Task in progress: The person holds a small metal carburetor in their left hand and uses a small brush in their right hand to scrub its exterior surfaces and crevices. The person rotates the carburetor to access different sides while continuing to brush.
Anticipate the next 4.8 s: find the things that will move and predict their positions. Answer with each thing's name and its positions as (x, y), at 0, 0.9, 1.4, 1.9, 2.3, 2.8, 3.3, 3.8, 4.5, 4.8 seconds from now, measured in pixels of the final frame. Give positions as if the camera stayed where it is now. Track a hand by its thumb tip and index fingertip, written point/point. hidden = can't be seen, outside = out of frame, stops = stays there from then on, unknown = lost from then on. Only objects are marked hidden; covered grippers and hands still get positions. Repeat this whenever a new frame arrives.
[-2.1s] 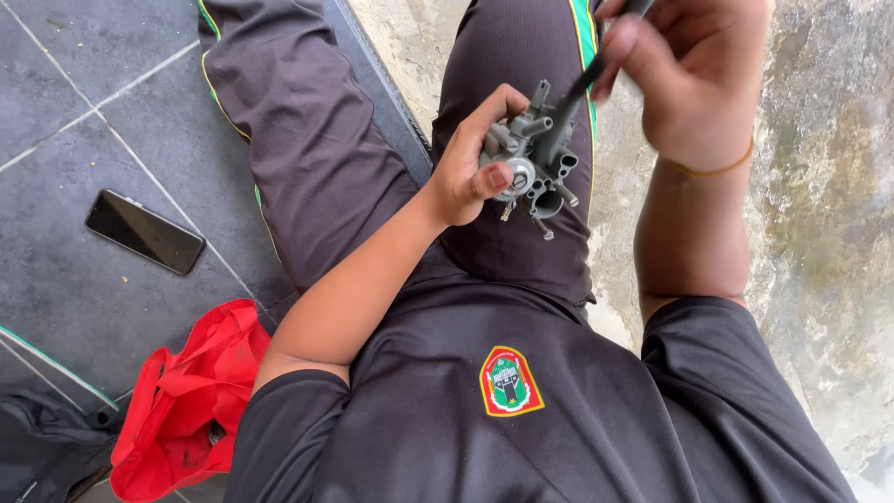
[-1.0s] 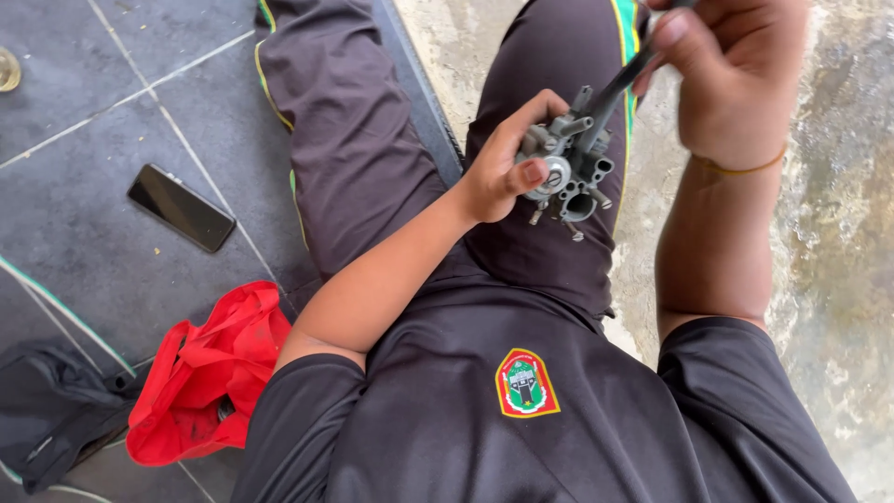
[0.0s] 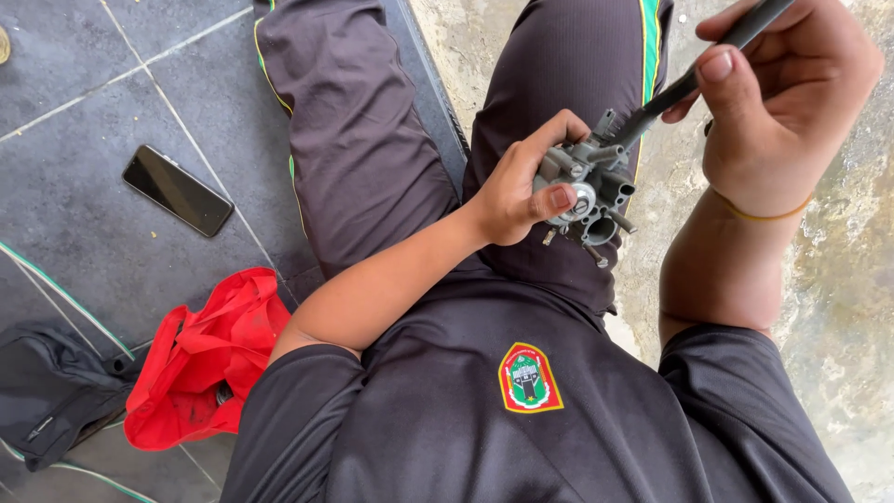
gray metal carburetor: (587, 189) (584, 180) (590, 188) (581, 178) (575, 178) (572, 173) (573, 174) (573, 178) (577, 179) (583, 177)
small black brush: (690, 81) (661, 85) (665, 70) (659, 75) (656, 78) (644, 74) (650, 73) (644, 82) (710, 111) (697, 121)
left hand: (574, 191)/(579, 161) (568, 180)/(578, 155) (574, 193)/(584, 163) (562, 176)/(579, 157) (551, 182)/(580, 158) (545, 179)/(577, 157) (536, 174)/(573, 150) (541, 174)/(572, 153) (557, 175)/(580, 147) (565, 174)/(582, 152)
right hand: (712, 41)/(715, 40) (681, 46)/(678, 51) (708, 20)/(700, 57) unknown

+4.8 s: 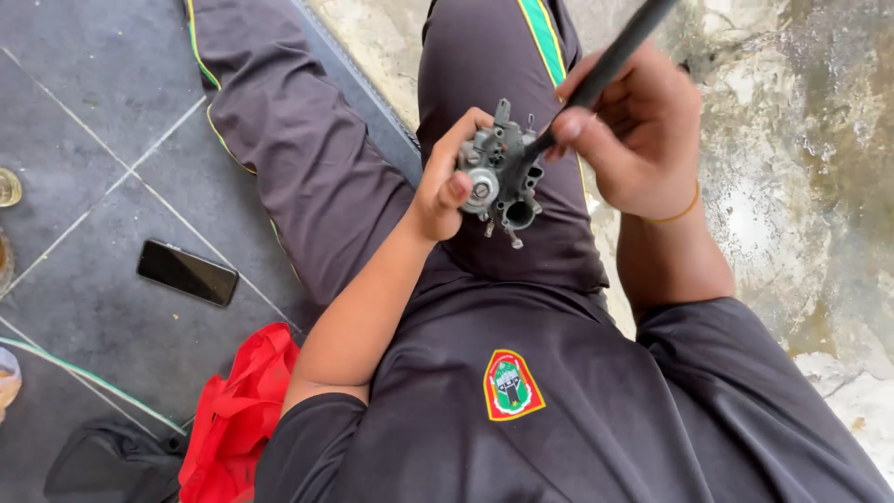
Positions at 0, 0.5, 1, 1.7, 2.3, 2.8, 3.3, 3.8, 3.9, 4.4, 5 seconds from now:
gray metal carburetor: (499, 175) (503, 177) (503, 179) (512, 180) (510, 173) (498, 165) (516, 170) (520, 173) (514, 182) (509, 259) (461, 258)
small black brush: (584, 95) (579, 75) (572, 92) (554, 88) (609, 123) (607, 150) (650, 131) (515, 130) (512, 126) (511, 253) (591, 276)
left hand: (467, 180)/(501, 150) (470, 186)/(505, 147) (478, 181)/(498, 157) (503, 185)/(507, 156) (495, 169)/(502, 153) (467, 152)/(500, 146) (511, 178)/(512, 150) (562, 212)/(506, 163) (555, 220)/(506, 153) (523, 320)/(515, 224) (490, 316)/(454, 218)
right hand: (565, 97)/(577, 76) (571, 76)/(580, 58) (575, 84)/(585, 66) (551, 130)/(531, 90) (552, 151)/(565, 123) (557, 158)/(577, 140) (578, 157)/(600, 127) (552, 165)/(534, 133) (542, 161)/(529, 131) (528, 296)/(521, 259) (564, 292)/(600, 253)

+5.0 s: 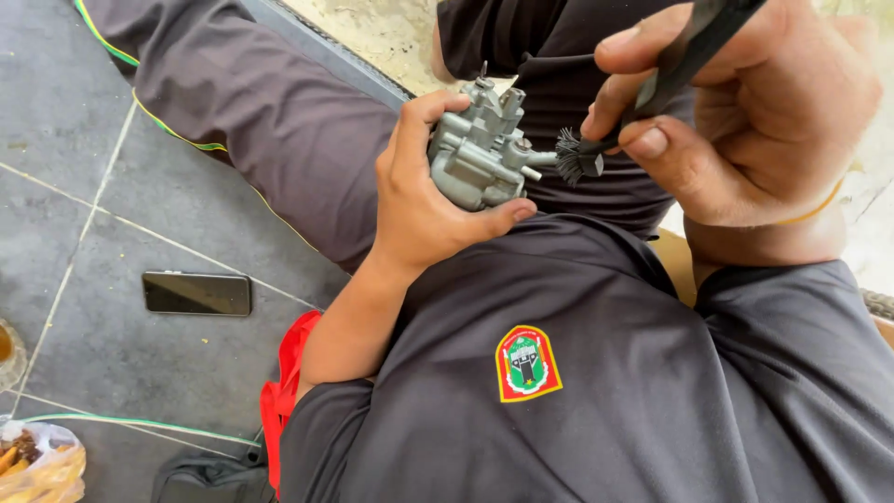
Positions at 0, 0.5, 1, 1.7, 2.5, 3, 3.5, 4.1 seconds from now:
gray metal carburetor: (482, 148) (462, 138) (409, 80) outside outside outside outside outside
small black brush: (659, 87) (463, 63) outside outside outside outside outside outside
left hand: (533, 203)/(460, 105) (522, 186)/(444, 97) (405, 92)/(384, 54) outside outside (563, 11)/outside (557, 27)/outside (578, 16)/outside
right hand: (630, 120)/(662, 55) (501, 130)/(496, 83) outside outside outside outside outside outside

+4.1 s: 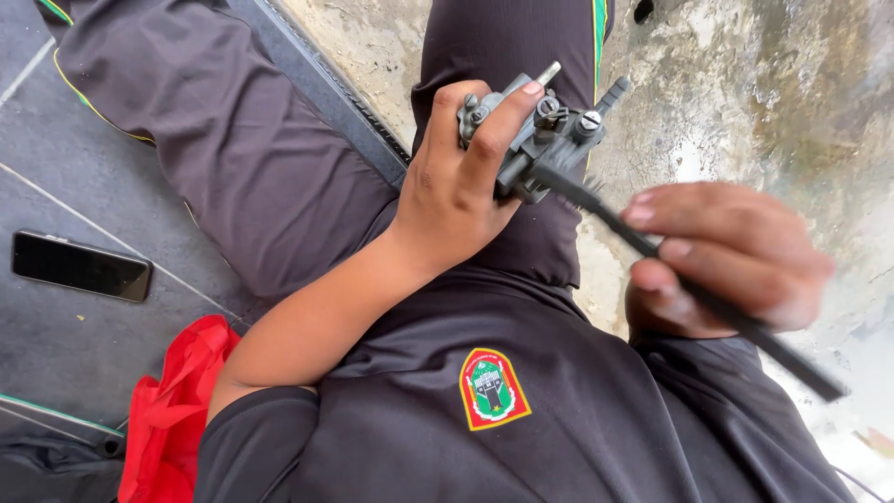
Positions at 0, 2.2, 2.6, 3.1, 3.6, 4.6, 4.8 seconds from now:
gray metal carburetor: (536, 140) (498, 322) (379, 245) (450, 201) (382, 216) (286, 162) (295, 161)
small black brush: (670, 265) (691, 304) (661, 290) (648, 247) (580, 219) (418, 207) (414, 178)
left hand: (533, 160)/(528, 97) (511, 333)/(484, 297) (433, 292)/(329, 208) (490, 251)/(419, 160) (434, 254)/(315, 167) (233, 154)/(230, 121) (262, 159)/(242, 121)
right hand: (661, 272)/(686, 243) (739, 291)/(729, 307) (696, 325)/(705, 303) (681, 285)/(662, 271) (601, 252)/(616, 234) (455, 239)/(433, 205) (446, 200)/(416, 175)

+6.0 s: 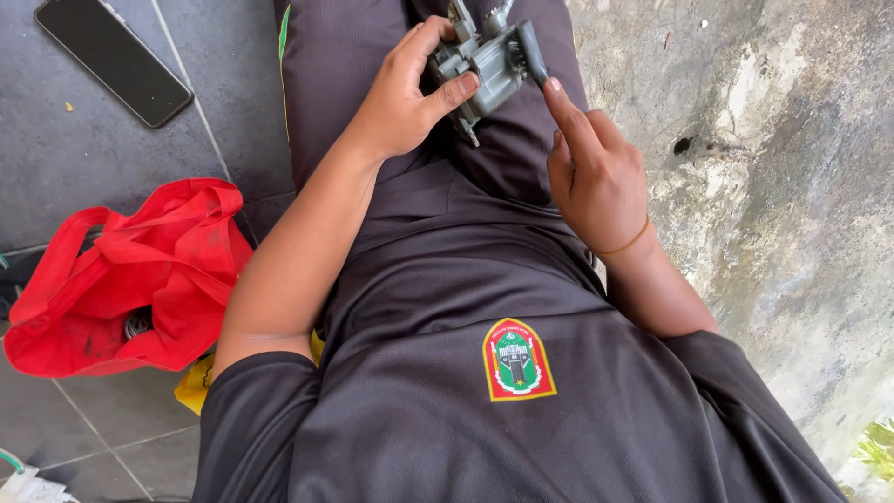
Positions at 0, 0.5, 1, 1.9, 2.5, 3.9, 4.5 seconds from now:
small black brush: (539, 75) (530, 76) (505, 127) (517, 103) (532, 64) (555, 94) (499, 121)
left hand: (477, 72)/(468, 48) (471, 80)/(471, 45) (474, 79)/(474, 40) (474, 93)/(476, 51) (476, 90)/(475, 50) (467, 65)/(464, 18) (433, 18)/(449, 4)
right hand: (563, 140)/(550, 91) (562, 149)/(543, 99) (552, 174)/(531, 132) (560, 152)/(533, 116) (566, 127)/(544, 90) (569, 138)/(553, 105) (533, 143)/(517, 113)

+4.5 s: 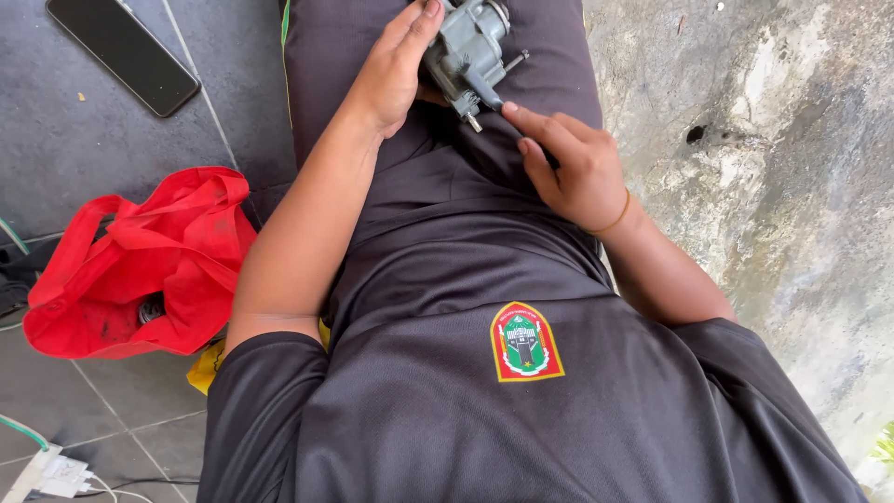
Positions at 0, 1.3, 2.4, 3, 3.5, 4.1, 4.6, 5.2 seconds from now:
gray metal carburetor: (465, 50) (461, 35) (474, 51) (473, 56) (468, 57) (467, 68) (470, 60) (453, 113)
small black brush: (500, 109) (516, 62) (528, 70) (519, 63) (520, 81) (500, 71) (508, 77) (490, 165)
left hand: (434, 7)/outside outside/(468, 11) (457, 17)/(478, 25) (459, 21)/(479, 6) (456, 23)/(473, 3) (452, 43)/(473, 24) (464, 28)/(479, 7) (421, 84)/(463, 76)
right hand: (535, 131)/(519, 101) (534, 111)/(524, 81) (548, 107)/(542, 77) (545, 108)/(536, 75) (545, 119)/(538, 88) (532, 114)/(518, 87) (539, 119)/(528, 93) (530, 186)/(514, 171)

